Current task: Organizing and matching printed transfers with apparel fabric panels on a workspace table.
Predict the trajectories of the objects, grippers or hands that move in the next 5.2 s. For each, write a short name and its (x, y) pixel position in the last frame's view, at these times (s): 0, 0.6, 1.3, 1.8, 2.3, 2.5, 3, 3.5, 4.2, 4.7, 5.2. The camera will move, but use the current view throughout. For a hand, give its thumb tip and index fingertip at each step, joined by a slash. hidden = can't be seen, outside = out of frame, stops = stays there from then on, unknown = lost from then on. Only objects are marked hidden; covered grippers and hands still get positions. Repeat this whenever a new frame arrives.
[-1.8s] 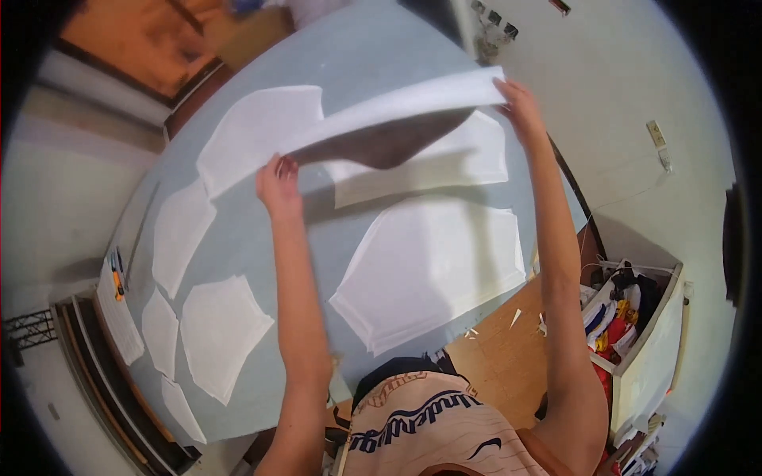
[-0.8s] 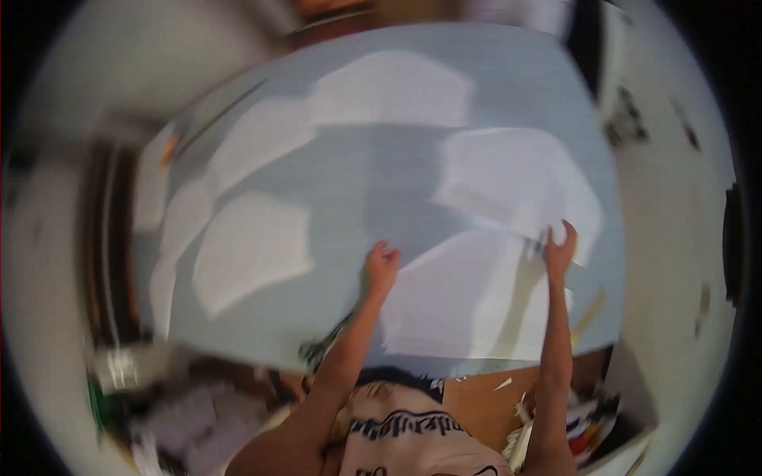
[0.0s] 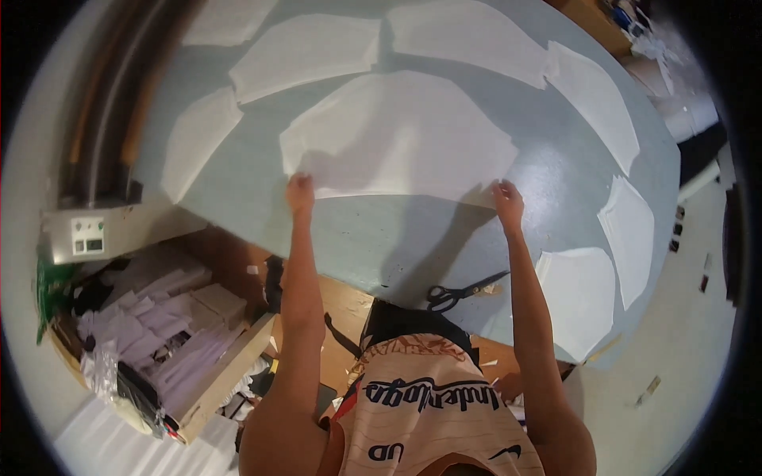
white-backed printed sleeve panel: (399, 138) (398, 142) (409, 146) (407, 143) (410, 147) (414, 144) (421, 137) (483, 154) (615, 314) (583, 307) (580, 301)
left hand: (304, 177)/(298, 175) (309, 174)/(304, 174) (338, 166)/(328, 160) (367, 194)/(355, 159) (368, 195)/(356, 158) (367, 197)/(355, 158) (375, 197)/(360, 160) (434, 201)/(447, 179) (581, 310)/(597, 309) (541, 329)/(552, 321) (564, 304)/(569, 286)
right hand: (494, 183)/(499, 179) (492, 185)/(499, 180) (491, 191)/(502, 182) (466, 191)/(500, 181) (431, 195)/(473, 171) (434, 191)/(458, 158) (438, 175)/(444, 145) (569, 230)/(574, 213) (620, 364)/(626, 359) (580, 357)/(585, 351) (575, 354)/(579, 349)

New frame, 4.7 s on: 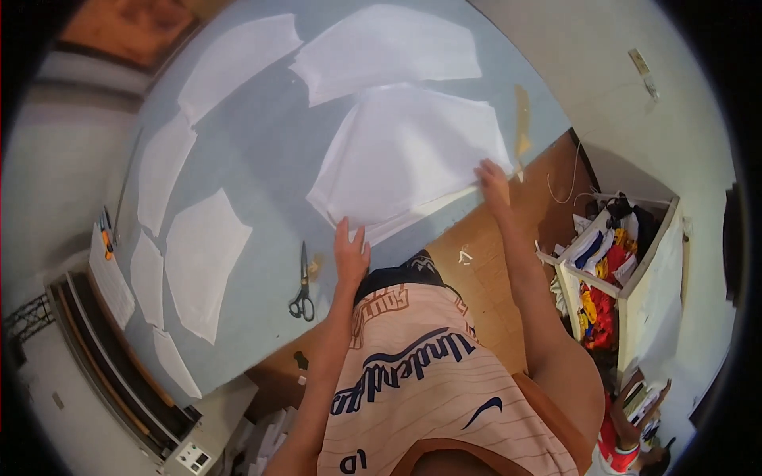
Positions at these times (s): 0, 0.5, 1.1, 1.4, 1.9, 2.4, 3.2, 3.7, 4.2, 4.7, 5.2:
white-backed printed sleeve panel: (411, 155) (401, 157) (383, 164) (406, 162) stops
white-backed printed sleeve panel: (205, 259) (205, 259) (205, 259) (205, 259) (205, 259) (209, 261) (188, 254) (184, 248) (197, 248) stops
left hand: (363, 242)/(360, 226) (342, 207)/(325, 193) (340, 227)/(331, 217) (323, 233)/(299, 226) (205, 322)/(200, 326) (205, 314)/(201, 316) (157, 306)/(157, 304) (147, 300)/(147, 296) (170, 303)/(169, 299) (168, 301)/(169, 298) (162, 302)/(165, 298)
right hand: (484, 179)/(477, 170) (481, 182)/(474, 176) (479, 182)/(471, 168) (432, 171)/(428, 156) (239, 227)/(245, 216) (243, 229)/(249, 217) (227, 265)/(204, 253) (223, 245)/(209, 240) (227, 256)/(211, 242) stops

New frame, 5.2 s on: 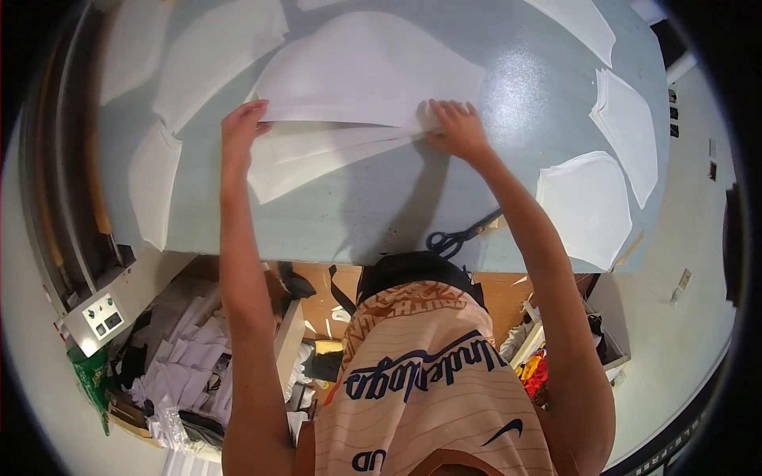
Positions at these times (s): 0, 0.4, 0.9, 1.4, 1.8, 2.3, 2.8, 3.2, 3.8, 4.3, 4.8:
white-backed printed sleeve panel: (367, 74) (367, 72) (362, 68) (467, 23) (604, 81) (663, 131) (659, 110) (611, 113) (626, 89) outside outside
white-backed printed sleeve panel: hidden hidden hidden (512, 111) (616, 166) (678, 189) (664, 165) (652, 147) (633, 124) stops
left hand: (262, 106)/(266, 102) (261, 112)/(264, 109) (237, 119)/(247, 115) (355, 96)/(337, 60) (577, 136)/(577, 91) (675, 159)/(692, 145) (687, 129)/(692, 134) (629, 132)/(636, 133) (652, 86)/(656, 86) unknown
right hand: (437, 134)/(432, 102) (441, 126)/(428, 104) (495, 64)/(480, 55) (632, 93)/(622, 86) (694, 193)/(690, 182) (717, 213)/(714, 205) (707, 204)/(709, 201) (654, 187)/(655, 186) (691, 164)/(692, 159) unknown

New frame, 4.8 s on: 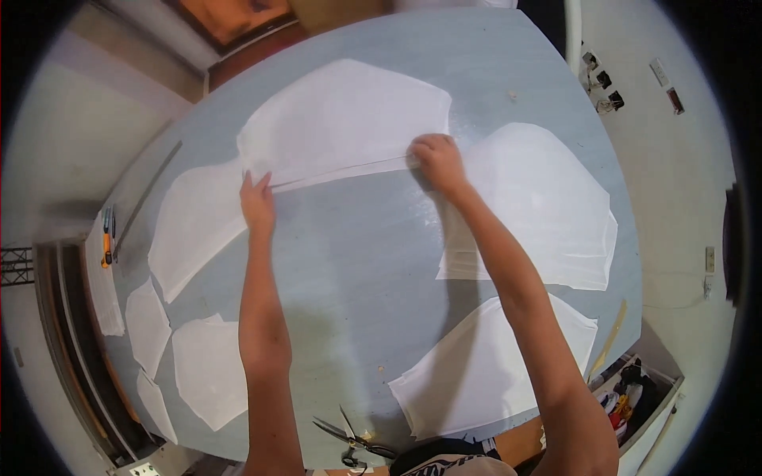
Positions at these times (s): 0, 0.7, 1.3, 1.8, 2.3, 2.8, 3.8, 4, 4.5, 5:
white-backed printed sleeve panel: (345, 121) (298, 117) stops
white-backed printed sleeve panel: (530, 202) (539, 214) (558, 234) (557, 231) (568, 230) (554, 243) stops
white-backed printed sleeve panel: (210, 369) (210, 369) (210, 369) (210, 369) (210, 369) (210, 369) (210, 369) (212, 375) (206, 385) (202, 385)
left hand: (264, 188)/(266, 170) (454, 310)/(444, 276) (466, 288)/(440, 254) (468, 257)/(449, 244) (473, 288)/(479, 254) (449, 319)/(445, 301) (209, 426)/(199, 424) (208, 424)/(204, 421) (210, 432)/(204, 426) (195, 434)/(197, 429)
right hand: (423, 155)/(415, 148) (536, 234)/(558, 215) (592, 274)/(615, 273) (596, 282)/(618, 274) (595, 295)/(605, 276) (587, 297)/(590, 287) (269, 383)/(278, 372) (268, 383)/(275, 373) (253, 405)/(249, 397) (245, 417)/(231, 405)

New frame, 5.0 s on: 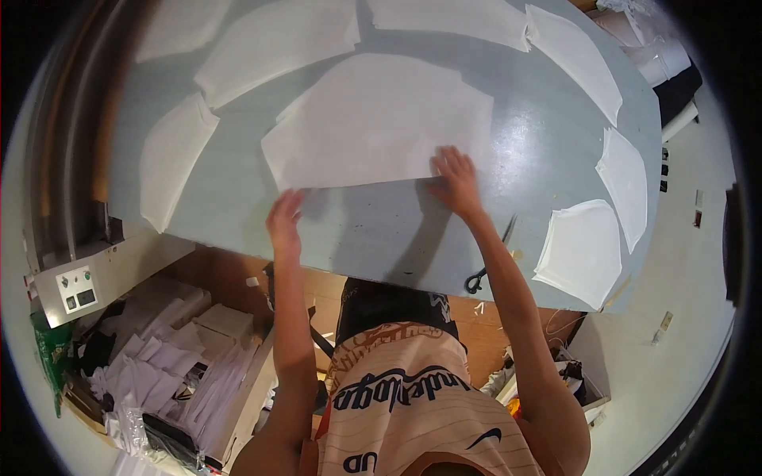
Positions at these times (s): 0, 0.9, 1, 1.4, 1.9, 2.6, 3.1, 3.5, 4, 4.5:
white-backed printed sleeve panel: (379, 125) (478, 107) (493, 113) (507, 166) (510, 159) (631, 231) (611, 252) (598, 262) (591, 252) (591, 252)
left hand: (287, 196)/(289, 190) (163, 37)/(169, 26) (168, 4)/outside outside (290, 5)/(303, 3) (639, 197)/(634, 191) (570, 250)/(569, 241) (554, 270)/(557, 261) (555, 271)/(554, 260) (397, 212)/(392, 207)
right hand: (435, 184)/(438, 159) (654, 162)/(647, 149) (670, 178)/(665, 165) (657, 218)/(659, 198) (641, 213)/(642, 200) (662, 267)/(663, 261) (618, 305)/(624, 301) (599, 309)/(606, 303) (595, 290)/(602, 288) (525, 207)/(522, 200)

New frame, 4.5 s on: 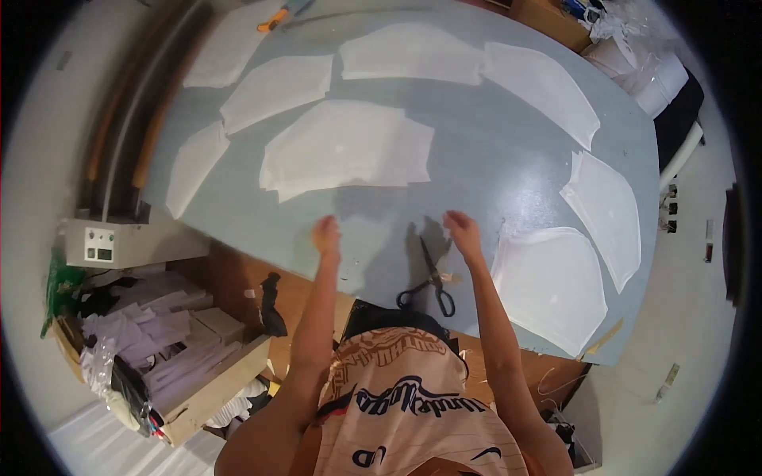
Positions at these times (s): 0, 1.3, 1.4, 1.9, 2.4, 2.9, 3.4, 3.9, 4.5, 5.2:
white-backed printed sleeve panel: (345, 148) (314, 114) (316, 110) (353, 77) (530, 171) (567, 156) (566, 84) (569, 69) (554, 76) (554, 76)
left hand: (329, 218)/(328, 215) (239, 137)/(248, 134) (226, 122)/(239, 117) (209, 44)/(208, 57) (320, 1)/(324, 25) outside/(461, 38) (505, 4)/(504, 5) (499, 31)/(497, 29) (498, 67)/(500, 55) (289, 187)/(278, 185)
right hand: (447, 215)/(448, 211) (429, 128)/(421, 122) (437, 112)/(429, 102) (545, 92)/(546, 121) (657, 208)/(636, 218) (666, 201)/(646, 195) (640, 128)/(635, 122) (614, 119)/(613, 116) (587, 127)/(593, 124) (421, 160)/(425, 155)

